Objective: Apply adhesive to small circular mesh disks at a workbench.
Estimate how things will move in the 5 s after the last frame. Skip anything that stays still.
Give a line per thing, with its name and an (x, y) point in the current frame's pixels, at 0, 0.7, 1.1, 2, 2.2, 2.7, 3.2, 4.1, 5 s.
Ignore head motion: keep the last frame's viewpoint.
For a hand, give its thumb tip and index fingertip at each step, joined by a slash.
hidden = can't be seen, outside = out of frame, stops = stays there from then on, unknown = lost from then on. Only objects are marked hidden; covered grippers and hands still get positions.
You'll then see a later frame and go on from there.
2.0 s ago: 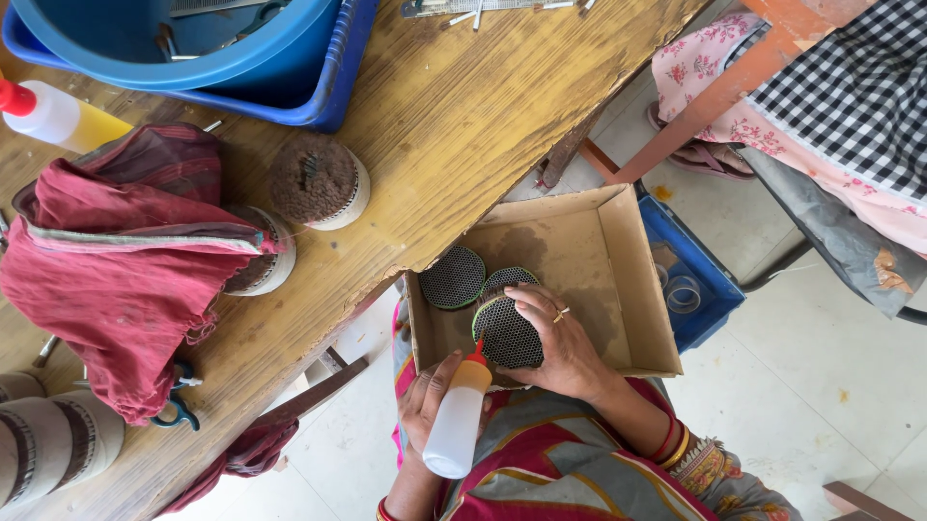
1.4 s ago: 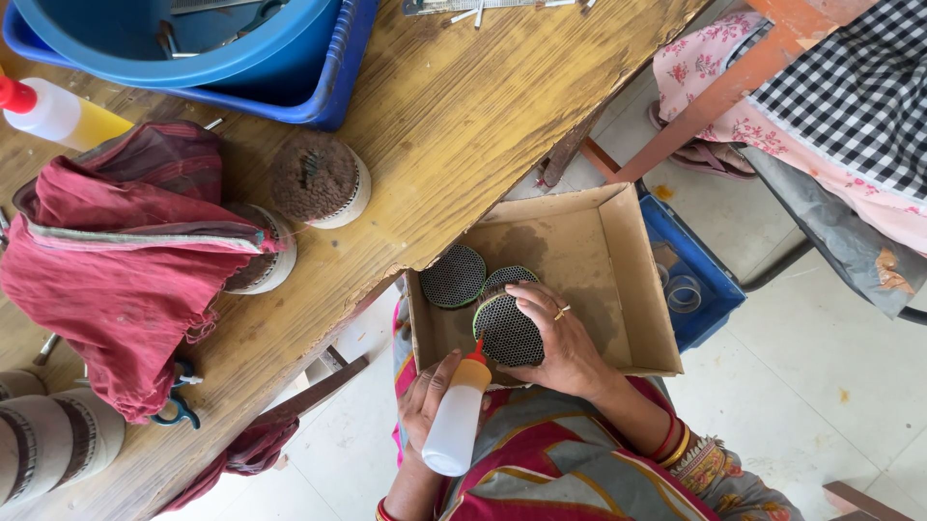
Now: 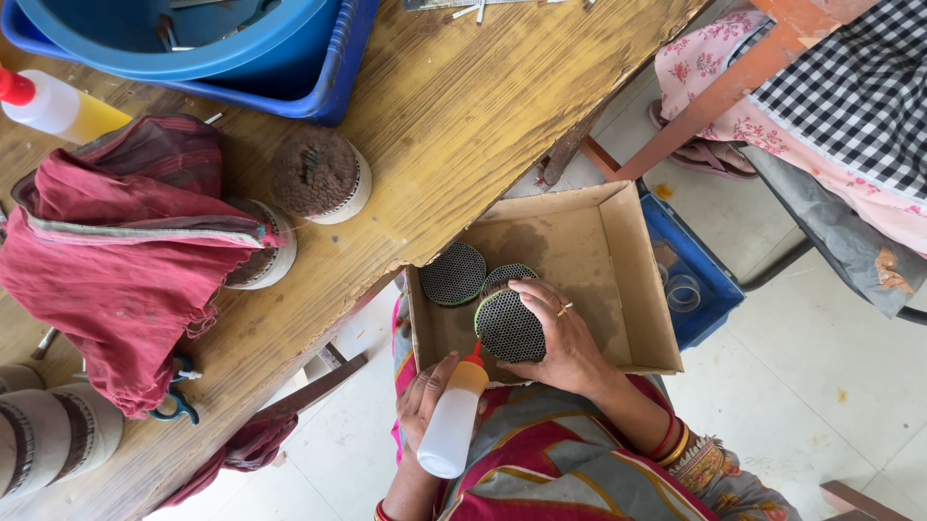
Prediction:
translucent squeeze bottle with red nozzle: (453, 418) (452, 422) (452, 421) (448, 391) (449, 395) (451, 392) (453, 393) (453, 395) (450, 400)
left hand: (486, 391)/(458, 361) (485, 396)/(457, 364) (484, 398)/(453, 363) (478, 368)/(455, 344) (483, 370)/(452, 338) (483, 371)/(459, 342) (487, 371)/(455, 337) (484, 369)/(457, 341) (484, 376)/(457, 345)

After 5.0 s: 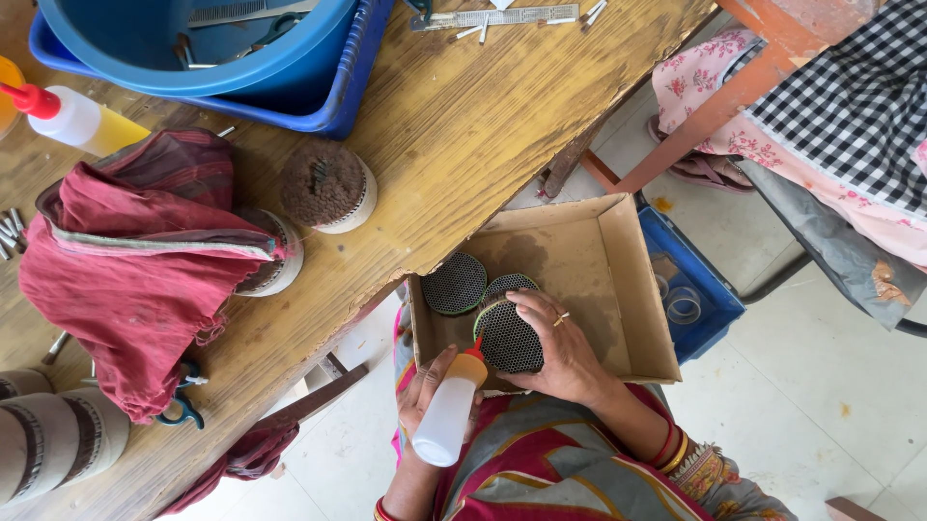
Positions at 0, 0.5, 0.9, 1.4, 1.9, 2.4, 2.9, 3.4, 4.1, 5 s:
translucent squeeze bottle with red nozzle: (450, 408) (449, 410) (447, 413) (447, 417) (447, 417) (449, 416) (448, 420) (445, 420) (448, 423) (431, 402)

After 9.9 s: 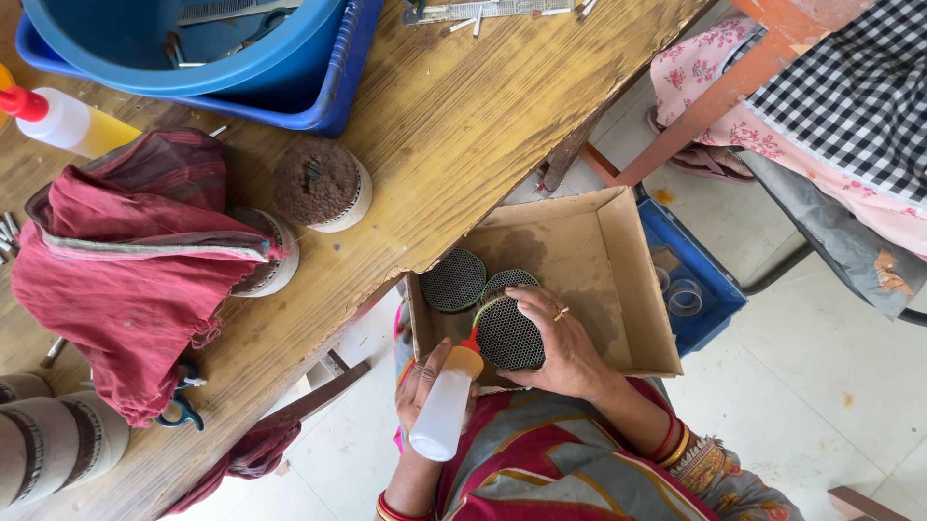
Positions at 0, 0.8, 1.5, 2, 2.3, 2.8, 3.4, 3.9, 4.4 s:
translucent squeeze bottle with red nozzle: (448, 401) (443, 406) (445, 403) (442, 409) (440, 407) (445, 409) (449, 416) (457, 406) (384, 328)
round black mesh disk with green band: (511, 333) (511, 331) (513, 330) (512, 330) (513, 328) (514, 327) (515, 328) (516, 325) (536, 314)
left hand: (478, 378)/(458, 363) (473, 382)/(455, 363) (476, 379)/(453, 358) (473, 384)/(457, 369) (476, 383)/(454, 363) (481, 384)/(448, 352) (486, 393)/(450, 354) (491, 386)/(459, 355) (372, 324)/(420, 298)
right hand: (499, 374)/(520, 304) (500, 371)/(521, 299) (500, 369)/(526, 298) (500, 368)/(526, 296) (501, 367)/(527, 295) (500, 366)/(528, 294) (501, 365)/(531, 295) (501, 362)/(531, 296) (510, 349)/(567, 287)

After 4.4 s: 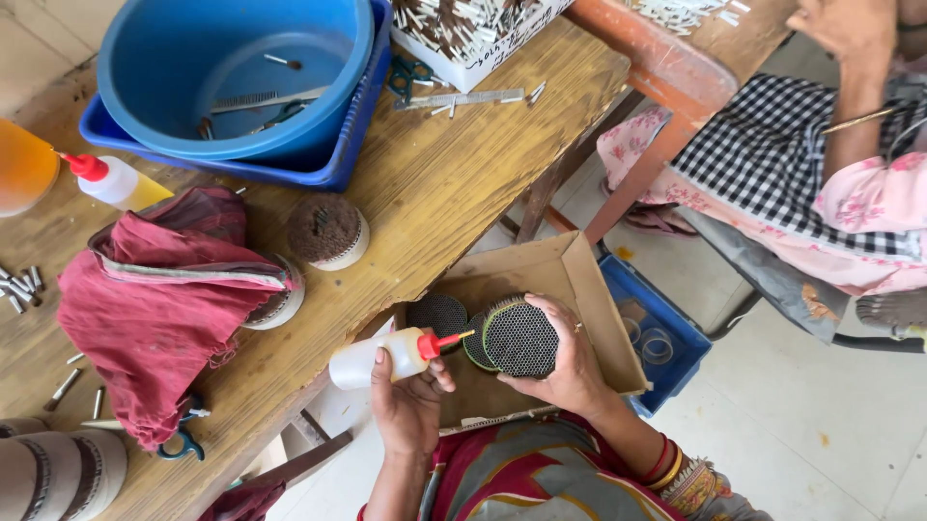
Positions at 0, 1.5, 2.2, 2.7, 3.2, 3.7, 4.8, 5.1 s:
translucent squeeze bottle with red nozzle: (385, 359) (462, 387) (494, 392) (443, 368) (502, 372) (517, 383) (515, 381) (438, 337)
round black mesh disk with green band: (520, 339) (563, 308) (559, 307) (561, 306) (557, 310) (557, 309) (556, 308) (587, 284)
left hand: (375, 354)/(417, 332) (497, 373)/(479, 334) (523, 366)/(490, 329) (476, 360)/(466, 316) (540, 358)/(513, 316) (551, 358)/(524, 323) (544, 351)/(514, 318) (474, 338)/(474, 296)
right hand: (500, 377)/(543, 309) (529, 340)/(606, 289) (529, 337)/(601, 287) (527, 339)/(606, 273) (527, 345)/(608, 291) (528, 342)/(599, 298) (527, 349)/(605, 294) (544, 323)/(638, 259)

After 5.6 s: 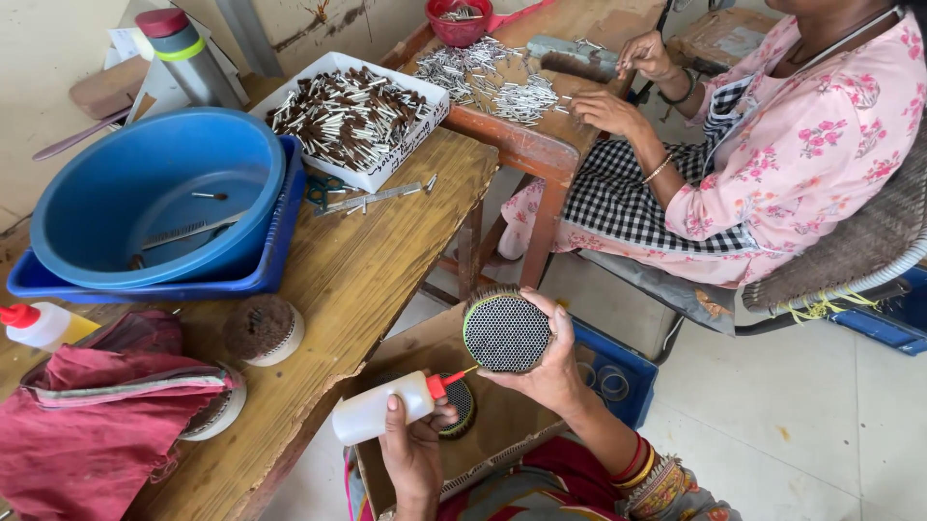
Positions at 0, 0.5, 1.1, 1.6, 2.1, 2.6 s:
translucent squeeze bottle with red nozzle: (387, 407) (450, 446) (468, 448) (380, 407) (381, 403) (437, 445)
round black mesh disk with green band: (505, 331) (500, 336) (496, 338) (499, 326) (488, 341) (484, 343)
left hand: (389, 400)/(423, 377) (481, 425)/(460, 394) (495, 420)/(460, 384) (397, 399)/(408, 374) (390, 393)/(410, 375) (467, 425)/(445, 389)
right hand: (481, 371)/(559, 309) (479, 377)/(547, 314) (476, 380)/(517, 302) (480, 367)/(554, 296) (473, 382)/(546, 310) (474, 387)/(539, 316)

